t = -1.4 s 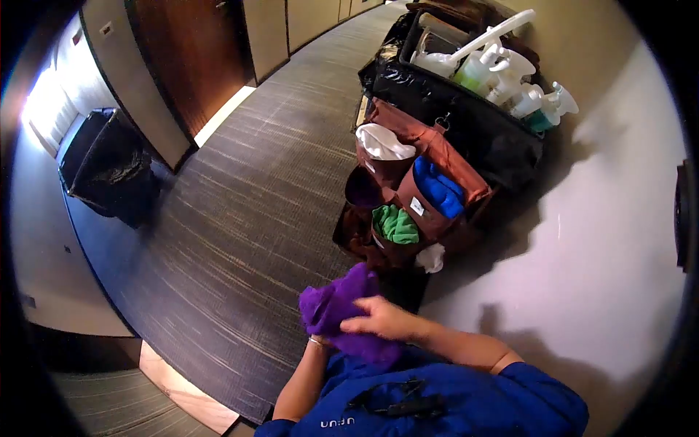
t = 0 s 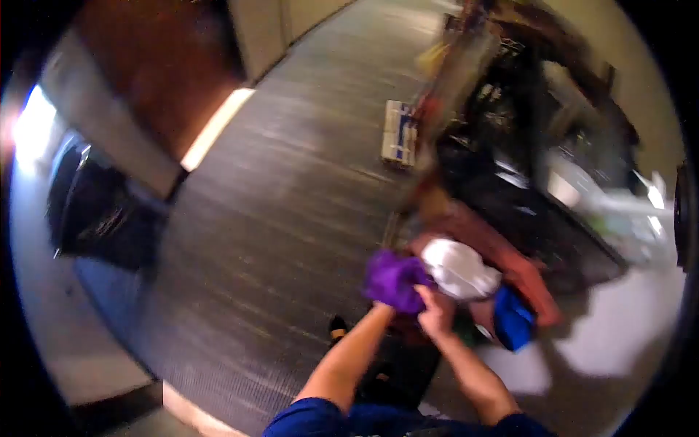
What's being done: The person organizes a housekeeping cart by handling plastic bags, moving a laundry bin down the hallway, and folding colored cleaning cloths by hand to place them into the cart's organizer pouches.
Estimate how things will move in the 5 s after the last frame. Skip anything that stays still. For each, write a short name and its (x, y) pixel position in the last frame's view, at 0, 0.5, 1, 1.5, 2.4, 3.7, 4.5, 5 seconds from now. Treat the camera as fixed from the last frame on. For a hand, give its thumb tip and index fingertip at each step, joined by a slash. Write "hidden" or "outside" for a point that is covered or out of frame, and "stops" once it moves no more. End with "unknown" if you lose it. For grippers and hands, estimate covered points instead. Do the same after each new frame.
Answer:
purple cleaning cloth: (395, 280) (400, 275) (399, 274) (423, 294) (427, 303) stops
green cleaning cloth: (449, 328) (449, 328) (449, 328) (444, 328) (403, 424) outside (428, 418) (422, 414)
left hand: (423, 285)/(420, 268) (389, 289)/(387, 289) (383, 289)/(379, 291) (422, 309)/(417, 291) outside/(384, 430) outside outside/(364, 435) outside/(384, 429)
right hand: (429, 306)/(417, 289) (405, 286)/(411, 266) (398, 293)/(403, 272) (455, 344)/(463, 333) (431, 430)/(453, 405) (470, 425)/outside (479, 422)/(479, 410) (484, 416)/(471, 405)

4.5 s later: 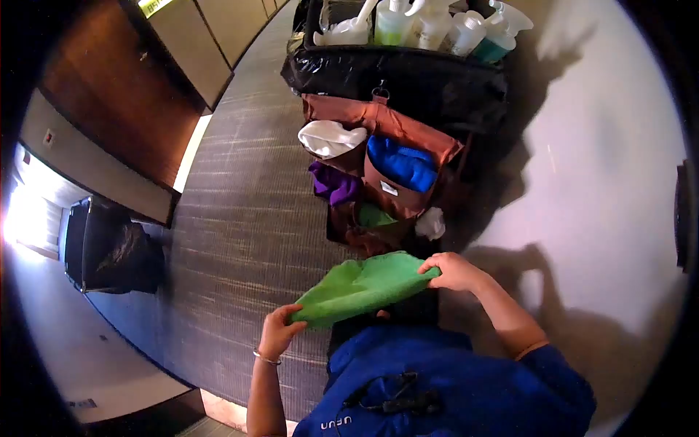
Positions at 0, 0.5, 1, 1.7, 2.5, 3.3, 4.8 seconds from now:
green cleaning cloth: (364, 286) (346, 275) (359, 279) (372, 318) (364, 245) (371, 283) (373, 202)
left hand: (306, 326)/(301, 311) (315, 325)/(317, 300) (297, 303)/(302, 296) (338, 354)/(333, 339) (354, 270)/(362, 261) (351, 278)/(351, 260) (367, 226)/(373, 203)
right hand: (430, 286)/(422, 271) (420, 269)/(405, 263) (409, 267)/(402, 256) (426, 318)/(421, 310) (385, 277)/(372, 271) (377, 265)/(360, 271) (388, 214)/(390, 198)

